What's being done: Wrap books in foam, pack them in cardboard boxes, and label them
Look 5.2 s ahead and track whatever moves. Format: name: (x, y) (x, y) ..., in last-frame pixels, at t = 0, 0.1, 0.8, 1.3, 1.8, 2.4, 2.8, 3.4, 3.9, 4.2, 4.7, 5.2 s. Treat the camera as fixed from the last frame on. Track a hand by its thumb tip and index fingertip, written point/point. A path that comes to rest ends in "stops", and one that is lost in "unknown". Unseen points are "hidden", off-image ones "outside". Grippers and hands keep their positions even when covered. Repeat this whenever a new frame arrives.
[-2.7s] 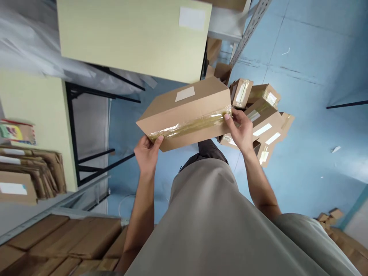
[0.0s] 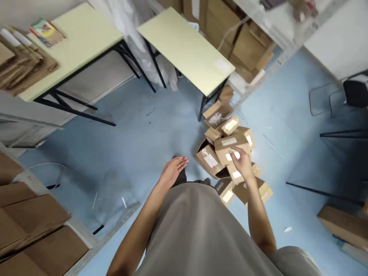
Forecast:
American flag cover book: (48, 34) (48, 34) (48, 34) (48, 34) (48, 34) (43, 43) (62, 37) (80, 26) stops
small book stack with green and yellow cover: (45, 31) (45, 31) (45, 31) (45, 31) (45, 31) (50, 44) (66, 37) (79, 19) stops
small white paper scrap: hidden hidden hidden hidden hidden (68, 30) (74, 9) outside outside (87, 1) (119, 15) (195, 55)
left hand: (182, 158)/(182, 159) (165, 148)/(165, 150) (67, 60)/(77, 70) (33, 36)/(42, 44) (18, 24)/(20, 31) (45, 42)/(38, 49) (60, 34)/(54, 41) outside outside outside/(96, 6) (119, 10)/(125, 22) (197, 50)/(196, 59)
right hand: (230, 151)/(229, 148) (215, 140)/(215, 139) (118, 46)/(126, 54) outside outside/(37, 2) (66, 29)/(69, 31) (69, 6)/(74, 12) outside outside outside/(93, 5) (123, 20)/(121, 22) (195, 55)/(193, 56)

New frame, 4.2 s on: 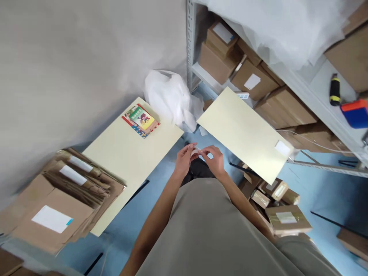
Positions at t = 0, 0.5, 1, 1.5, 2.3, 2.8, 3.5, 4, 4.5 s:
small white paper scrap: (197, 152) (229, 161) (288, 174) (285, 174) hidden hidden hidden hidden hidden
left hand: (194, 144)/(196, 144) (235, 164)/(234, 166) (293, 173)/(286, 173) (293, 178)/(290, 176) (288, 164)/(277, 161) (225, 158)/(220, 153) (144, 140)/(144, 139) unknown
right hand: (200, 150)/(200, 153) (234, 167)/(229, 166) (291, 176)/(284, 172) (286, 177)/(282, 174) (299, 162)/(293, 160) (254, 145)/(248, 145) (155, 123)/(154, 123) (145, 121)/(148, 117) (146, 123)/(150, 119)

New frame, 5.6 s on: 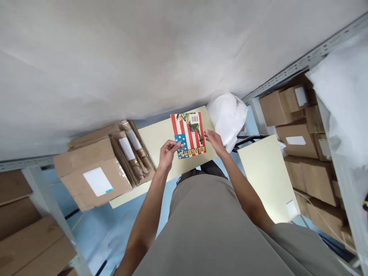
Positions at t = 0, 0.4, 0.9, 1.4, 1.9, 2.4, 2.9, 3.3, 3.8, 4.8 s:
American flag cover book: (189, 135) (225, 147) (281, 177) (294, 198) (317, 205) (317, 202) (315, 203) (312, 205) (302, 198) (307, 209)
left hand: (182, 142)/(177, 146) (219, 154)/(210, 153) (285, 181)/(273, 175) (320, 212)/(320, 201) (335, 220)/(317, 212) (331, 215)/(313, 210) (317, 220)/(316, 214) (322, 210)/(305, 202) (317, 211)/(308, 202) (320, 218)/(304, 206)
right hand: (205, 130)/(202, 133) (242, 157)/(238, 152) (296, 192)/(293, 184) (307, 209)/(300, 205) (331, 222)/(316, 213) (335, 221)/(322, 207) (334, 219)/(317, 209) (342, 228)/(321, 210) (321, 214)/(310, 199) (330, 225)/(316, 212)

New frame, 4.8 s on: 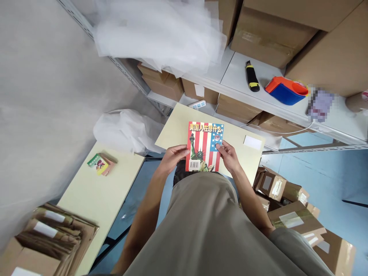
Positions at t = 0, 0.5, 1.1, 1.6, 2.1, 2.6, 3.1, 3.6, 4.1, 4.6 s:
American flag cover book: (205, 146) (207, 151) (201, 142) (203, 147) (200, 144) (195, 141) (189, 129) (182, 122) (179, 120) (169, 116)
left hand: (191, 150)/(193, 148) (188, 150)/(189, 148) (184, 148)/(184, 143) (186, 148)/(187, 142) (182, 142)/(183, 149) (190, 144)/(186, 138) (189, 141)/(187, 137) (178, 134)/(177, 128) (171, 135)/(174, 130) (140, 102)/(144, 100)
right hand: (216, 144)/(212, 141) (214, 151)/(215, 145) (216, 147)/(219, 139) (216, 147)/(216, 141) (214, 145)/(215, 152) (205, 147)/(205, 143) (190, 134)/(186, 135) (181, 119)/(184, 123) unknown

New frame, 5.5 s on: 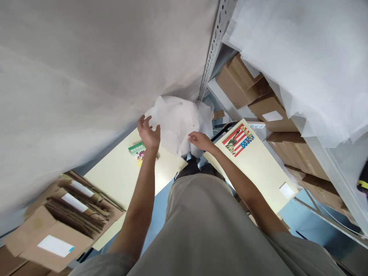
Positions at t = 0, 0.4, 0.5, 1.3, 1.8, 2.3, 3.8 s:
white foam sheet: hidden hidden hidden (196, 145) (197, 151) (216, 140) (263, 180)
left hand: (158, 126)/(153, 116) (160, 123)/(161, 120) (163, 123)/(162, 119) (180, 131)/(175, 123) (194, 140)/(189, 127) (192, 132)/(184, 120) (240, 159)/(238, 156)
right hand: (188, 139)/(186, 137) (185, 131)/(189, 130) (186, 132)/(190, 132) (198, 135)/(197, 135) (197, 146)/(197, 147) (223, 144)/(219, 142) (278, 186)/(274, 183)

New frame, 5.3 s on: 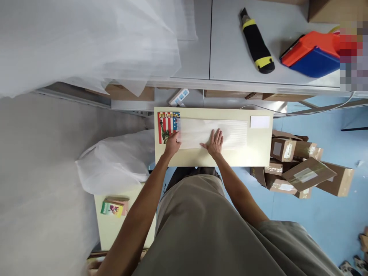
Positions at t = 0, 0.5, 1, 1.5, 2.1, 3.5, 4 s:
American flag cover book: (168, 126) (168, 126) (167, 128) (153, 131) (222, 142) (218, 135) (225, 140)
white foam sheet: (212, 133) (205, 135) (204, 135) (204, 135) (204, 135) (203, 134) (212, 143)
left hand: (179, 142)/(180, 131) (176, 142)/(177, 132) (164, 134)/(161, 136) (151, 137)/(150, 143) (214, 147)/(212, 150) (209, 140)/(208, 139) (215, 147)/(215, 147)
right hand: (201, 140)/(214, 131) (192, 139)/(196, 136) (180, 141)/(182, 141) (176, 136)/(181, 140) (231, 142)/(228, 142) (240, 141)/(242, 146) (243, 145)/(244, 148)

